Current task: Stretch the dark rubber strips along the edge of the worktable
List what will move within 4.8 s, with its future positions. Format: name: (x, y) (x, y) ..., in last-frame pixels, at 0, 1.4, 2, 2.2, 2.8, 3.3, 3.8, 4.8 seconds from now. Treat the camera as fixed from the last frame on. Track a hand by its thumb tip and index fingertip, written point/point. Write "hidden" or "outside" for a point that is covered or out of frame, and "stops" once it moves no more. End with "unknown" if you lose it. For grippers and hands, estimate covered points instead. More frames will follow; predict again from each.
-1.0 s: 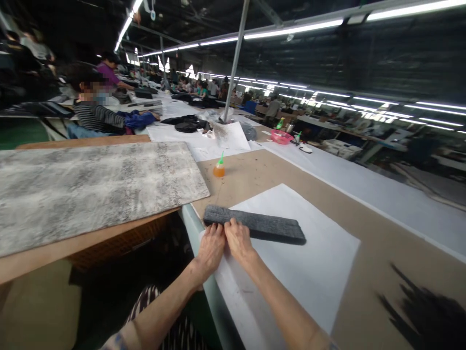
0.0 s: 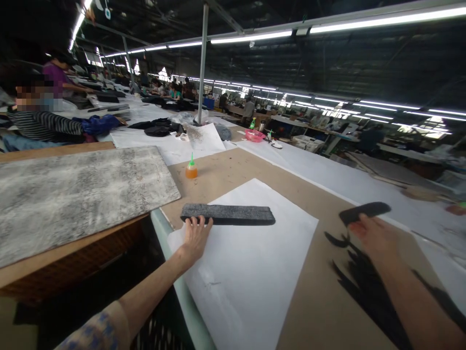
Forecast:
dark rubber strip: hidden hidden (230, 265) (229, 265) (239, 275) (234, 272) (236, 269) (238, 269)

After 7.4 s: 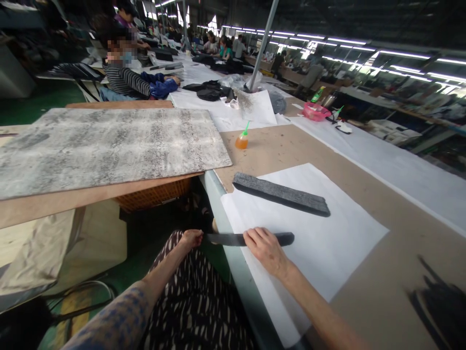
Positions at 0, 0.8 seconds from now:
dark rubber strip: (239, 240) (250, 241)
right hand: (253, 238)/(244, 236) (276, 243)/(265, 240)

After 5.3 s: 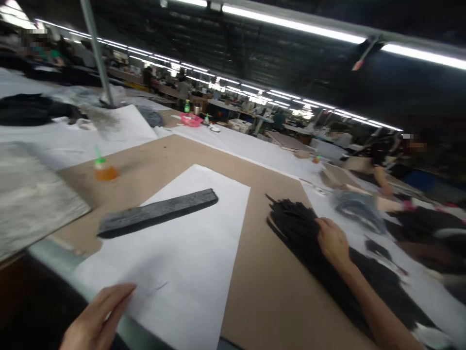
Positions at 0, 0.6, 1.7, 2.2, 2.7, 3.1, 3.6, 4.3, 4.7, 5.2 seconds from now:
dark rubber strip: hidden hidden (167, 212) (179, 216) (193, 221) (204, 226) (189, 249) (183, 251) stops
left hand: (134, 304)/(140, 291) (120, 270)/(135, 265) (123, 250)/(132, 233) (141, 246)/(156, 220) (134, 244)/(146, 225) (145, 235)/(154, 245) (122, 283)/(139, 255) (111, 276)/(125, 270) (115, 278)/(122, 279) (109, 298)/(117, 291)
right hand: (322, 232)/(314, 222) (142, 233)/(138, 233) (142, 215)/(140, 217) unknown

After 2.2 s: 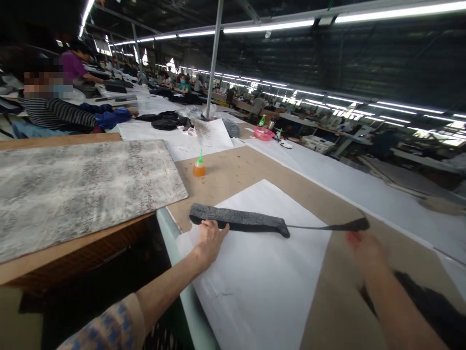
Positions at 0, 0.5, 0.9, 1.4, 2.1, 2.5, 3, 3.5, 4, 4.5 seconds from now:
dark rubber strip: (254, 233) (268, 245) (283, 258) (263, 275) (256, 274) (257, 271) (257, 271) (256, 273) (253, 285) (249, 282)
left hand: (214, 243)/(228, 225) (211, 239)/(221, 226) (229, 240)/(231, 252) (203, 273)/(216, 253) (196, 261)/(204, 261) (197, 264)/(201, 267) (192, 279)/(198, 277) (186, 273)/(200, 268) (177, 267)/(184, 266) (186, 272)/(183, 287)

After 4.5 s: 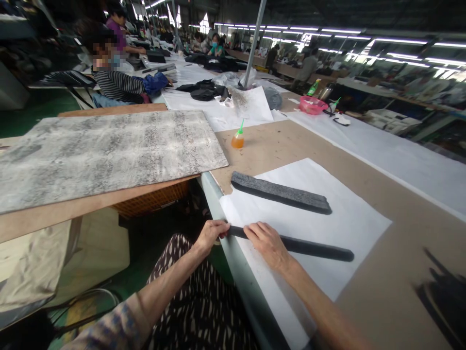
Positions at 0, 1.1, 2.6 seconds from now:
dark rubber strip: (288, 244) (251, 245) (232, 245)
left hand: (230, 224)/(227, 234) (210, 234)/(207, 241) (212, 241)/(210, 248)
right hand: (253, 235)/(244, 229) (263, 245)/(251, 240) (261, 244)/(251, 240)

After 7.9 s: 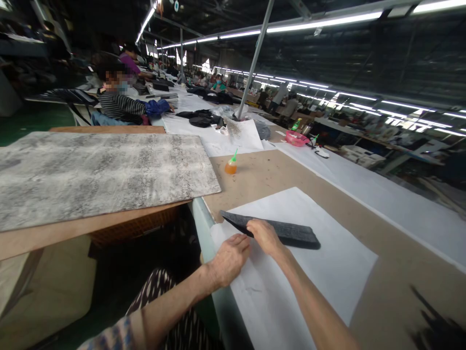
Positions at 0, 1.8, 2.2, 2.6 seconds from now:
dark rubber strip: (269, 227) hidden (449, 282) (318, 283)
left hand: (242, 259)/(251, 253) (240, 238)/(253, 227) (243, 232)/(254, 225) (267, 251)/(265, 261)

